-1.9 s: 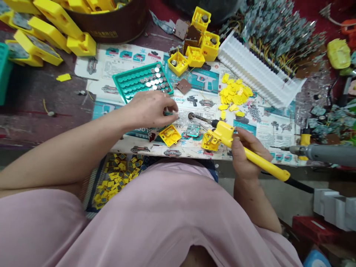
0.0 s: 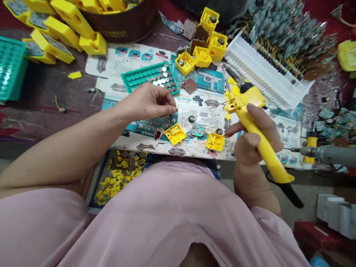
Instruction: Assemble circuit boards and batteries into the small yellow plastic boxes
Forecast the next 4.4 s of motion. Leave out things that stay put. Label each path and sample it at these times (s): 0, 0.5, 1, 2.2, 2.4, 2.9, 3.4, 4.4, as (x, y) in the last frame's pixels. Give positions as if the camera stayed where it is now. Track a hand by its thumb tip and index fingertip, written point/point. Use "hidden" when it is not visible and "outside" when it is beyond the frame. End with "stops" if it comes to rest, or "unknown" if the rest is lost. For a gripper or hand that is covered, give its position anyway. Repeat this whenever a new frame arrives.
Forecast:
yellow soldering iron: (253, 126) (209, 109) (205, 105) (210, 104) (207, 95) (203, 110) (209, 100) (212, 103)
small round buzzer: (191, 119) (191, 118) (192, 115) (182, 107) (182, 107) (187, 118) (189, 109) (189, 109)
left hand: (178, 110)/(175, 109) (172, 110)/(176, 111) (175, 111)/(181, 114) (168, 100)/(172, 102) (178, 110)/(177, 110) (175, 111)/(181, 113) stops
right hand: (224, 130)/(229, 110) (193, 119)/(192, 112) (191, 117)/(193, 107) (197, 115)/(195, 106) (194, 111)/(189, 100) (191, 121)/(190, 107) (196, 114)/(194, 102) (199, 113)/(196, 104)

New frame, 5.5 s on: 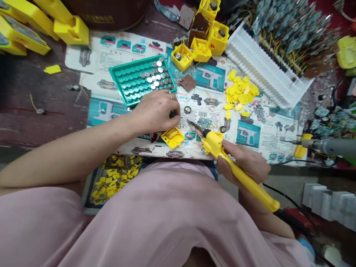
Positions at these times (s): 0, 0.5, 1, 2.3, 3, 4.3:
yellow soldering iron: (227, 159) (221, 156) (234, 157) (219, 158) (235, 157) (227, 111)
left hand: (176, 115)/(174, 117) (176, 114)/(175, 115) (178, 114)/(177, 114) (182, 112)/(182, 113) (183, 112)/(182, 113) (179, 110)/(179, 110)
right hand: (221, 154)/(221, 144) (214, 151)/(213, 141) (221, 153)/(232, 144) (209, 153)/(214, 153) (224, 150)/(234, 138) (210, 122)/(203, 108)

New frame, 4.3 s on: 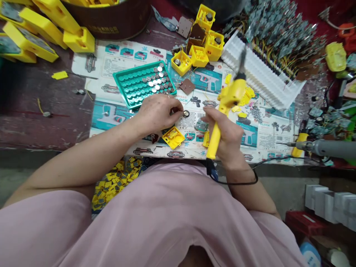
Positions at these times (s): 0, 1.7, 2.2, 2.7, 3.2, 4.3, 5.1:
yellow soldering iron: (224, 111) (220, 157) (220, 158) (220, 158) (220, 159) (247, 152) (222, 159)
left hand: (179, 112)/(178, 112) (182, 116)/(182, 119) (183, 117)/(182, 122) (181, 119)/(182, 122) (181, 118)/(182, 122) (182, 118)/(182, 121) (185, 117)/(185, 119)
right hand: (208, 122)/(201, 109) (209, 158)/(211, 154) unknown

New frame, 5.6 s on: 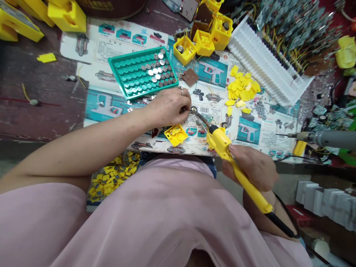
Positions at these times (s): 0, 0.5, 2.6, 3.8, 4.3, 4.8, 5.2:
yellow soldering iron: (231, 159) (225, 156) (344, 192) (313, 117) (308, 115) (313, 123) (313, 123)
left hand: (187, 110)/(186, 112) (187, 110)/(187, 113) (193, 110)/(187, 110) (171, 113)/(170, 112) (175, 115)/(183, 100) (173, 117)/(174, 105) (174, 112)/(184, 101)
right hand: (222, 157)/(223, 149) (217, 157)/(218, 149) outside/(344, 189) (286, 112)/(289, 124) (321, 128)/(320, 119) (294, 161)/(310, 161) (283, 166)/(276, 171)

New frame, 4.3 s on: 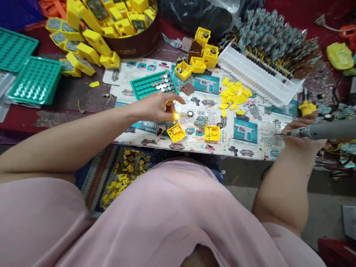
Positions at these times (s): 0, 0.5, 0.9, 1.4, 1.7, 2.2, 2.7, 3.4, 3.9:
yellow soldering iron: (307, 113) (314, 120) stops
small round buzzer: (190, 113) (190, 113) (190, 113) (190, 113) (190, 113) (190, 114) (189, 121) (180, 135) (185, 135)
small yellow plastic box: (176, 133) (176, 133) (176, 133) (176, 133) (176, 133) (176, 133) (176, 133) (175, 135) (179, 140)
small circuit board with LED: (172, 112) (169, 113) (172, 114) (175, 112) (173, 114) (171, 117) (169, 122) (173, 130) hidden
left hand: (175, 117)/(182, 106) (173, 118)/(176, 111) (175, 115)/(183, 106) (177, 117)/(180, 107) (177, 116)/(180, 108) (177, 119)/(182, 109) (171, 125)/(182, 112) (174, 140)/(188, 119) (186, 148)/(189, 118)
right hand: (325, 125)/(318, 115) (297, 159)/(316, 158) (291, 167)/(285, 174) outside/(339, 192) unknown

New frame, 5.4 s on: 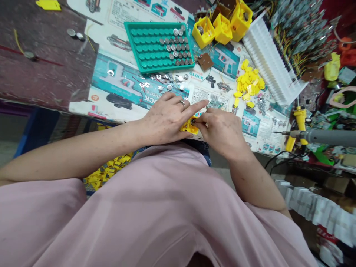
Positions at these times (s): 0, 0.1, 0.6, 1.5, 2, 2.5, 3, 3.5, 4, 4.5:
small round buzzer: (194, 121) (193, 121) (201, 120) (198, 116) (200, 111) (201, 112) (194, 121) (195, 121) (193, 118) hidden
small yellow plastic box: (190, 126) (189, 126) (190, 125) (189, 125) (189, 125) (192, 126) (189, 126) (190, 125) (189, 121) (184, 122)
left hand: (195, 134)/(206, 101) (195, 134)/(206, 100) (197, 128)/(199, 111) (190, 112)/(195, 115) (192, 113)/(195, 114) (192, 109)/(193, 112) (189, 130)/(204, 104) (189, 130)/(205, 104) (202, 125)/(213, 106) (217, 105)/(214, 102)
right hand: (198, 121)/(198, 125) (198, 121)/(196, 124) (203, 123)/(202, 122) (201, 122)/(198, 117) (203, 117)/(200, 114) (205, 117)/(201, 113) (195, 123)/(195, 120) (196, 122)/(196, 125) (243, 120)/(238, 117) (235, 116)/(233, 112)

